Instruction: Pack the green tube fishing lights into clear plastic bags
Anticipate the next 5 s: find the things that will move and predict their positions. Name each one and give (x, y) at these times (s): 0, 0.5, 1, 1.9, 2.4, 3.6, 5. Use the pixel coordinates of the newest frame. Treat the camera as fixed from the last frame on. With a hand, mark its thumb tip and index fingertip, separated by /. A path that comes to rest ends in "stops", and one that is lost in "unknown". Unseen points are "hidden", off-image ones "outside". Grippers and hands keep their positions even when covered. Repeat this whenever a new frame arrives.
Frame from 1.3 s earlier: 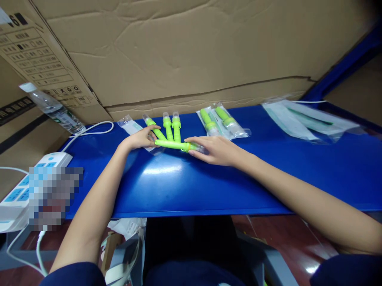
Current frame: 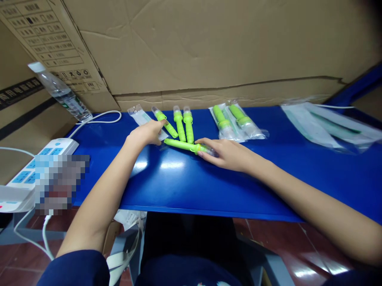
green tube fishing light: (189, 147) (189, 147) (195, 138) (199, 131) (199, 130) (195, 133) (182, 136)
clear plastic bag with paper insert: (147, 124) (146, 124) (146, 121) (160, 124) (157, 126) (161, 133) (172, 135)
left hand: (157, 144)/(167, 127) (158, 135)/(166, 124) (169, 127)/(176, 120) (182, 133)/(192, 127) (182, 132)/(184, 124) (186, 139)/(195, 123) (191, 142)/(202, 128)
right hand: (199, 153)/(195, 144) (197, 154)/(195, 145) (199, 145)/(203, 138) (204, 138)/(206, 130) (205, 139)/(204, 128) (202, 143)/(205, 129) (202, 141)/(206, 136)

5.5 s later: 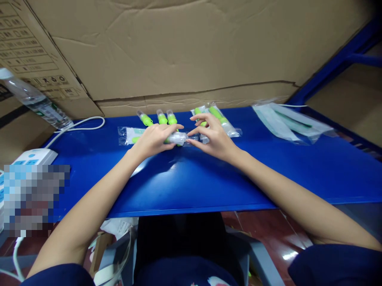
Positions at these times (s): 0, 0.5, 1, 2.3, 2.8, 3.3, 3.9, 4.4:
green tube fishing light: (161, 138) (157, 141) (153, 140) (173, 164) (179, 170) (185, 171) (188, 174) (190, 173)
clear plastic bag with paper insert: (155, 137) (154, 139) (152, 140) (169, 164) (175, 171) (182, 173) (186, 177) (189, 177)
left hand: (172, 143)/(181, 129) (175, 145)/(183, 132) (172, 140)/(178, 124) (185, 140)/(182, 132) (187, 130)/(181, 136) (179, 133)/(180, 134) (182, 136)/(177, 132) (180, 136)/(182, 133)
right hand: (187, 141)/(188, 137) (187, 144)/(184, 146) (192, 128)/(194, 124) (191, 123)/(190, 131) (186, 134)/(180, 134) (186, 135)/(182, 128) (185, 139)/(180, 132) (186, 138)/(183, 134)

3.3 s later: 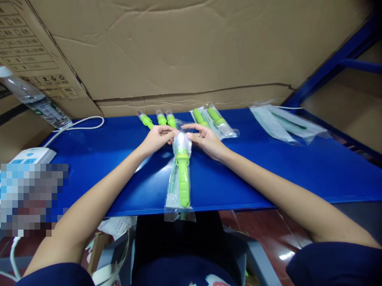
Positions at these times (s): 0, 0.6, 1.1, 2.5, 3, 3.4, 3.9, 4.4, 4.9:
green tube fishing light: (183, 171) (187, 173) (189, 172) (190, 164) (189, 164) (189, 168) (190, 168) (192, 169) (194, 169)
clear plastic bag with paper insert: (180, 172) (185, 176) (188, 176) (188, 170) (189, 170) (188, 174) (190, 175) (193, 175) (194, 176)
left hand: (178, 133)/(179, 134) (181, 136)/(176, 132) (179, 136)/(181, 133) (184, 131)/(177, 137) (184, 128)/(177, 138) (185, 131)/(179, 144) stops
right hand: (185, 135)/(181, 128) (184, 139)/(179, 132) (185, 138)/(182, 134) (187, 133)/(187, 130) (187, 127)/(181, 135) (185, 131)/(180, 136) (186, 130)/(180, 140) (185, 133)/(186, 142) (187, 132)/(191, 143)

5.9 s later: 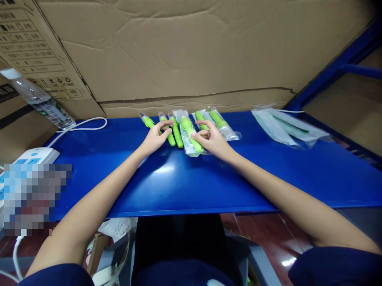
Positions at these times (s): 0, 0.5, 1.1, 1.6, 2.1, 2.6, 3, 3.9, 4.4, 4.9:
green tube fishing light: (190, 133) (181, 136) (195, 156) (191, 160) (201, 125) (189, 129) stops
clear plastic bag with paper insert: (189, 135) (179, 137) (192, 157) (189, 160) (200, 126) (189, 129) stops
clear plastic bag with paper insert: (273, 128) (273, 128) (273, 128) (273, 128) (273, 128) (273, 128) (273, 128) (273, 124) (271, 120) (271, 113)
left hand: (173, 130)/(174, 124) (189, 138)/(186, 124) (182, 171)/(197, 143) (167, 127)/(192, 143) (177, 136)/(179, 132) (179, 149)/(184, 144) stops
right hand: (188, 136)/(194, 125) (189, 138)/(181, 138) (217, 110)/(197, 132) (209, 154)/(206, 161) (201, 122)/(203, 127) (193, 142)/(190, 132) (195, 142)/(190, 138) (258, 120)/(271, 111) (262, 127)/(267, 116) (270, 114)/(281, 99)

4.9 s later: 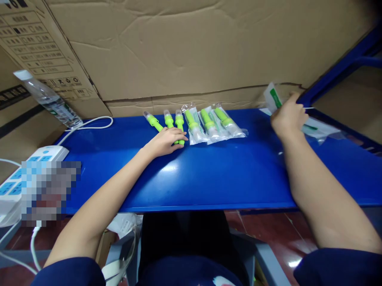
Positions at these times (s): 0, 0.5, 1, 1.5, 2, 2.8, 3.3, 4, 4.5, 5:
green tube fishing light: (180, 126) (180, 126) (163, 116) (161, 113) (168, 108) (193, 119) (193, 118) (196, 120) (185, 134) (192, 126)
clear plastic bag with paper insert: (279, 109) (237, 95) (203, 120) (193, 134) (192, 134) (187, 133) (184, 130) (179, 128) (174, 116) (146, 141)
left hand: (182, 145)/(188, 142) (186, 139)/(187, 137) (170, 119)/(171, 116) (160, 106)/(157, 110) (162, 106)/(157, 111) (174, 110)/(176, 115) (166, 106)/(175, 122) (156, 139)/(158, 128) (139, 106)/(141, 111) (132, 105)/(131, 111)
right hand: (279, 111)/(290, 95) (242, 104)/(239, 89) (207, 126)/(197, 129) (202, 135)/(192, 138) (204, 131)/(194, 122) (202, 129)/(202, 115) (202, 128)/(202, 114) (202, 127)/(204, 117) (193, 140)/(192, 133) (198, 134)/(197, 125)

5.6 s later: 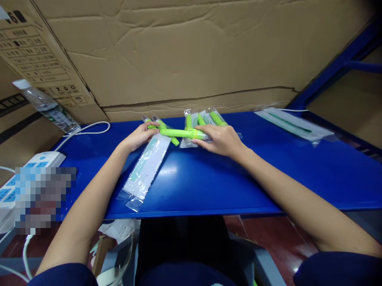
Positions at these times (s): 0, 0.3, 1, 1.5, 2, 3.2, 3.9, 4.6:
green tube fishing light: (186, 134) (188, 130) (192, 138) (188, 141) (194, 127) (191, 127) (177, 144) (164, 156)
clear plastic bag with paper insert: (147, 165) (149, 169) (144, 172) (146, 174) (153, 168) (157, 156) (160, 156) (160, 158)
left hand: (160, 132)/(161, 126) (163, 138)/(160, 125) (165, 144)/(165, 130) (170, 150)/(174, 133) (175, 141)/(172, 123) (175, 142)/(182, 135) (178, 144)/(185, 135) (178, 144)/(182, 137)
right hand: (193, 140)/(194, 129) (196, 137)/(198, 124) (200, 138)/(198, 134) (193, 145)/(190, 135) (208, 117)/(212, 105) (213, 114)/(215, 110) (192, 133)/(193, 121) (188, 142)/(184, 136)

